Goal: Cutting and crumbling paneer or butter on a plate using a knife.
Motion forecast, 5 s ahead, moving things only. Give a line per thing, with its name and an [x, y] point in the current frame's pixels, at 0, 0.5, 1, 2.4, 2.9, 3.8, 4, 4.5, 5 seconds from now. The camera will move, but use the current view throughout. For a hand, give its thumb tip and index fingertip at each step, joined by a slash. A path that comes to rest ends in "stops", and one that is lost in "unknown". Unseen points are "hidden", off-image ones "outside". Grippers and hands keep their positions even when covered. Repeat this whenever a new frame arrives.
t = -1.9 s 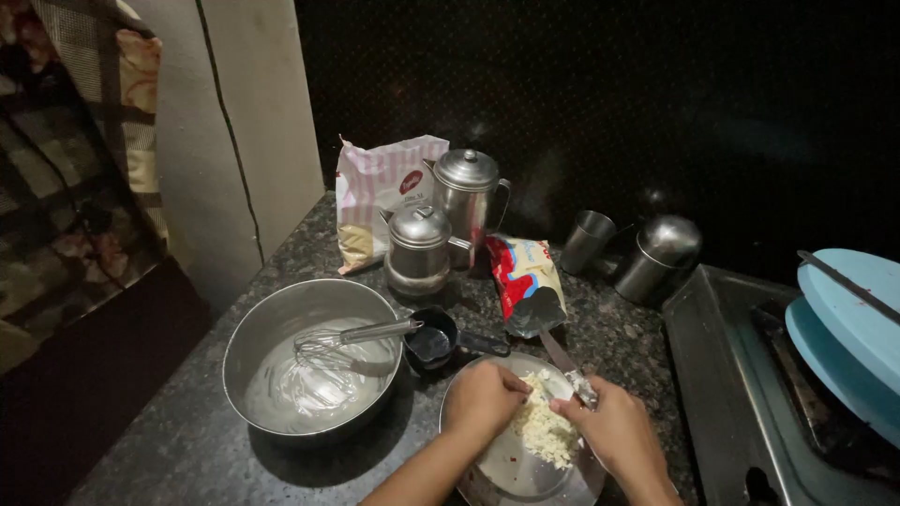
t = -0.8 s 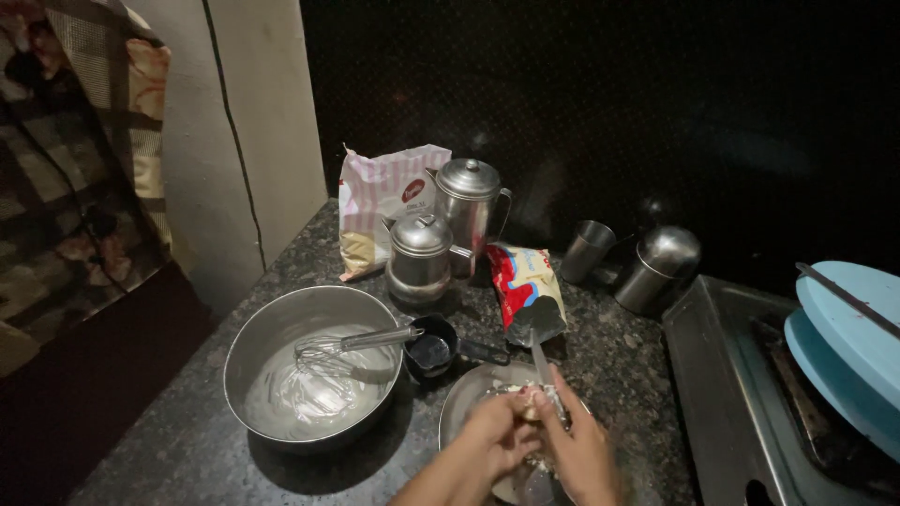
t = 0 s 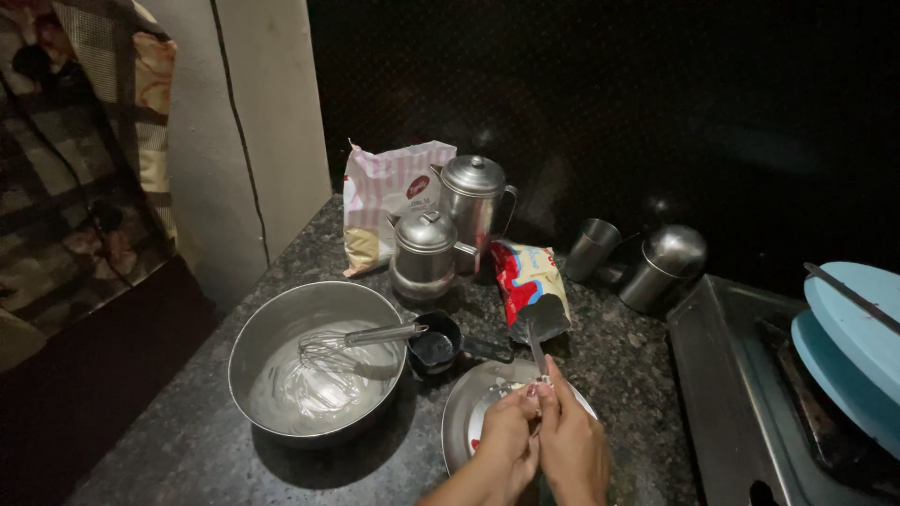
knife with teal handle: [546, 382] [562, 380] [552, 384] [557, 403] [557, 401] [555, 402] [559, 404] [554, 396] [565, 396]
pale yellow paneer piece: [536, 395] [541, 394] [538, 394] [535, 409] [534, 415] [540, 416] [537, 414] [528, 407] [518, 400]
left hand: [535, 400]/[546, 383] [544, 394]/[559, 383] [541, 398]/[551, 379] [540, 396]/[540, 408] [537, 399]/[540, 412] [550, 402]/[549, 410] [544, 403]/[544, 409] [521, 399]/[517, 395] [522, 407]/[515, 400]
right hand: [543, 385]/[552, 357] [551, 385]/[571, 357] [545, 382]/[552, 365] [554, 415]/[558, 387] [550, 414]/[559, 383] [553, 418]/[555, 388] [548, 414]/[553, 378] [552, 412]/[553, 379] [556, 411]/[567, 392]

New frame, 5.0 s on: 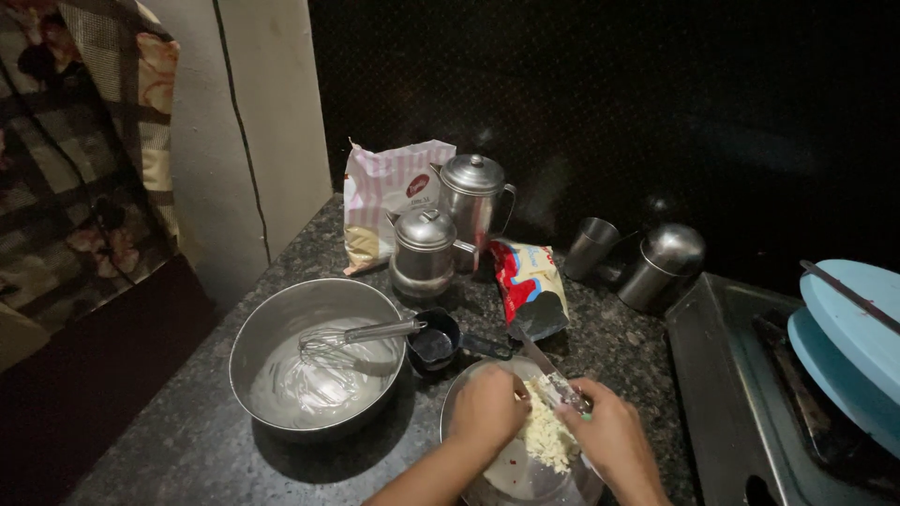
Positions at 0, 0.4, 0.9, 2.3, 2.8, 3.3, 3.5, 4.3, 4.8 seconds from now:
left hand: [525, 405]/[518, 397] [520, 410]/[519, 401] [526, 395]/[517, 394] [504, 403]/[501, 397] [532, 402]/[531, 400] [530, 394]/[532, 390] [528, 393]/[535, 391] [522, 385]/[546, 398] [518, 403]/[519, 393]
right hand: [560, 409]/[570, 390] [562, 410]/[575, 393] [552, 410]/[564, 390] [555, 412]/[561, 401] [554, 405]/[562, 383] [543, 398]/[548, 384] [545, 395]/[552, 384] [556, 393]/[558, 379] [567, 398]/[575, 388]

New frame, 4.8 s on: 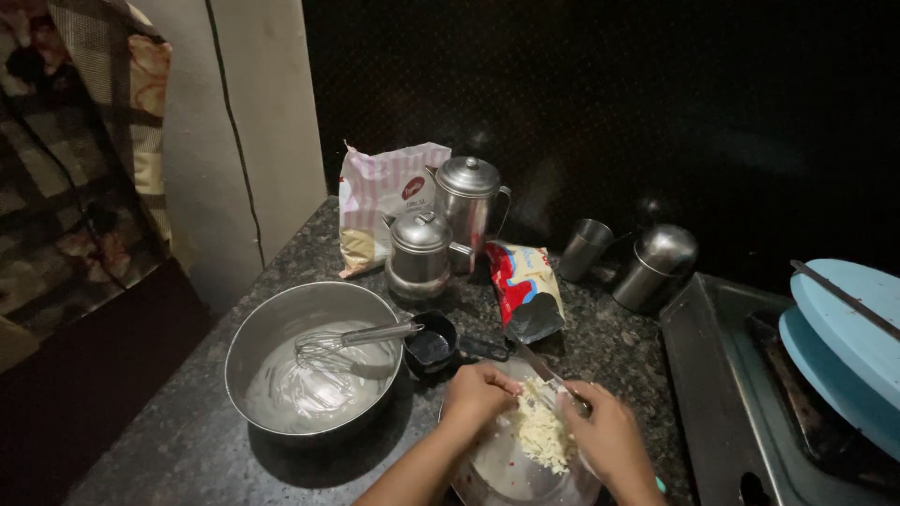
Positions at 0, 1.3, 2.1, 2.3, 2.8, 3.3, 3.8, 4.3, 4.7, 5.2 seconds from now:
knife with teal handle: [565, 392] [553, 415] [582, 393] [575, 396] [544, 400] [543, 396] [545, 390] [575, 400] stops
pale yellow paneer piece: [515, 396] [493, 395] [508, 391] [525, 397] [525, 403] [531, 402] [515, 394] [499, 400] [514, 411] [542, 400]
left hand: [513, 401]/[513, 392] [495, 404]/[500, 397] [509, 400]/[505, 385] [513, 393]/[520, 391] [516, 394]/[524, 409] [524, 388]/[530, 405] [500, 383]/[514, 399] [494, 383]/[490, 382] [526, 398]/[523, 401] [553, 402]/[549, 413]
right hand: [561, 397]/[569, 387] [541, 442]/[553, 429] [569, 407]/[575, 400] [562, 413]/[566, 395] [525, 406]/[537, 369] [532, 405]/[542, 371] [541, 398]/[549, 376] [558, 423]/[573, 404] [552, 414]/[559, 408] [557, 412]/[572, 396]

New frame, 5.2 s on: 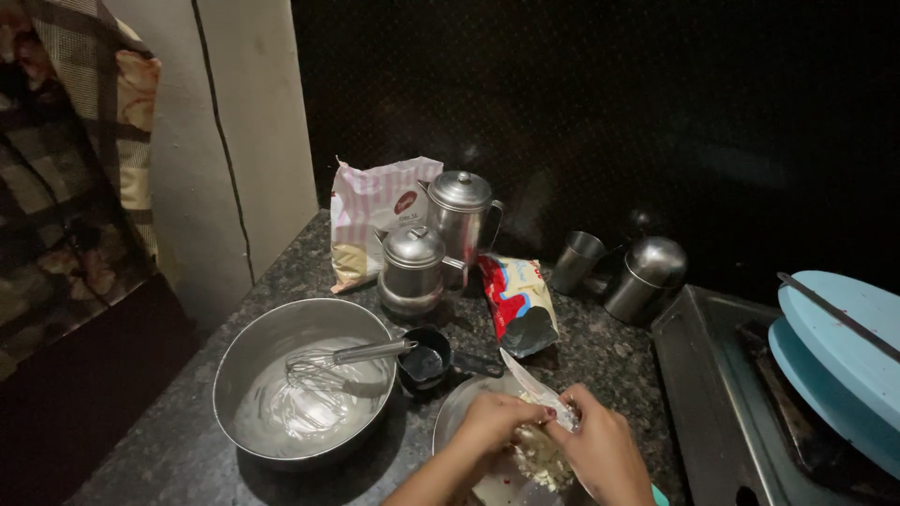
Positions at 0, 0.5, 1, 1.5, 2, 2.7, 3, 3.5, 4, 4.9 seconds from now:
knife with teal handle: [560, 410] [554, 407] [554, 408] [556, 415] [541, 431] [563, 408] [568, 412] [559, 428] [557, 429] [567, 414]
pale yellow paneer piece: [534, 412] [522, 411] [511, 409] [500, 408] [493, 409] stops
left hand: [545, 413]/[541, 425] [545, 404]/[540, 418] [545, 406]/[543, 419] [502, 410]/[502, 399] [494, 423]/[498, 415] [491, 426]/[491, 398] [507, 403]/[499, 411] [504, 402]/[491, 417] stops
right hand: [549, 423]/[564, 407] [548, 417]/[555, 394] [548, 414]/[554, 393] [556, 434]/[558, 407] [530, 453]/[544, 428] [553, 429]/[551, 414] [550, 431]/[557, 425] [552, 453]/[559, 434] [548, 447]/[557, 433] [556, 426]/[546, 415]

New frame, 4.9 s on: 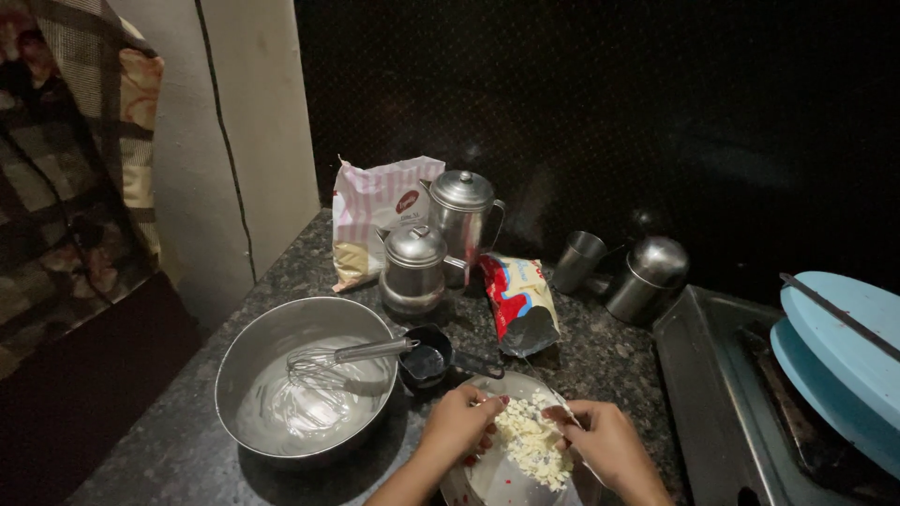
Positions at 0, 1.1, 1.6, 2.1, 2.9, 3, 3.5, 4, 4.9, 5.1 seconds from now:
knife with teal handle: [570, 415] [561, 405] [568, 410] [569, 414] [560, 415] [554, 414] [540, 402] [537, 400] [522, 402] [527, 409]
pale yellow paneer piece: [491, 408] [486, 409] [486, 405] [482, 411] [512, 419] [512, 418] [531, 422] [531, 418] [521, 410] [497, 405]
left hand: [504, 401]/[491, 413] [495, 419]/[494, 399] [485, 386]/[494, 404] [493, 416]/[494, 405] [506, 429]/[520, 403] [506, 427]/[521, 402] [511, 430]/[530, 409] [513, 435]/[529, 405] [514, 409]/[525, 393] [489, 408]/[498, 385]
right hand: [559, 426]/[549, 415] [547, 417]/[551, 409] [537, 433]/[557, 428] [557, 428]/[566, 401] [546, 423]/[558, 402] [539, 426]/[552, 388] [525, 422]/[548, 375] [523, 424]/[546, 378] [522, 413]/[531, 382] [528, 423]/[542, 385]

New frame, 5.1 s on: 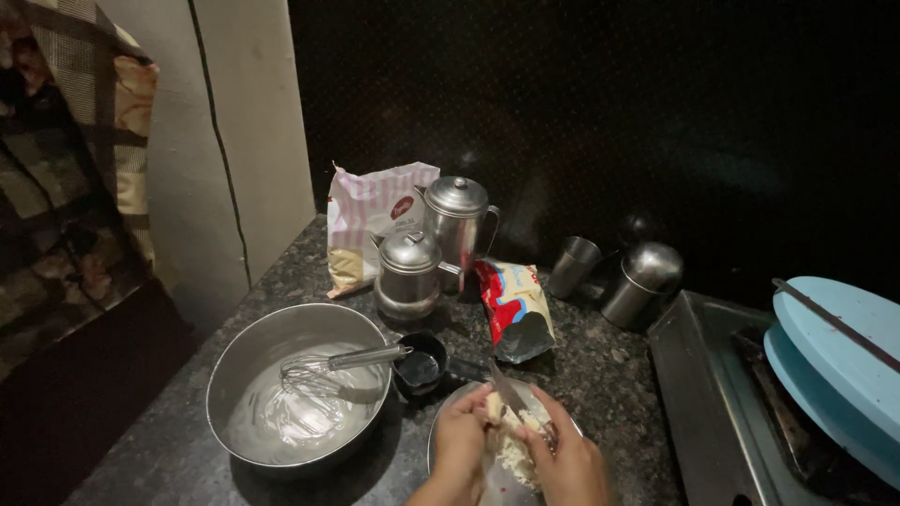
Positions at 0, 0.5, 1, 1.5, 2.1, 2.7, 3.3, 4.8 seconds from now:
knife with teal handle: [523, 412] [534, 417] [547, 404] [543, 403] [535, 399] [560, 402] [560, 406] [553, 411]
pale yellow paneer piece: [494, 408] [480, 417] [468, 423] [463, 424] [464, 425] [477, 418] [475, 421] [484, 421]
left hand: [485, 411]/[494, 388] [476, 400]/[485, 399] [473, 398]/[477, 404] [466, 389]/[468, 405] [475, 399]/[471, 404] [478, 414]/[484, 404] [469, 408]/[480, 405] [484, 411]/[489, 408]
right hand: [524, 426]/[538, 388] [546, 426]/[539, 414] [550, 418]/[556, 404] [552, 396]/[549, 409] [529, 399]/[549, 410] [535, 419]/[564, 408] [555, 433]/[555, 412] [541, 431]/[544, 416]

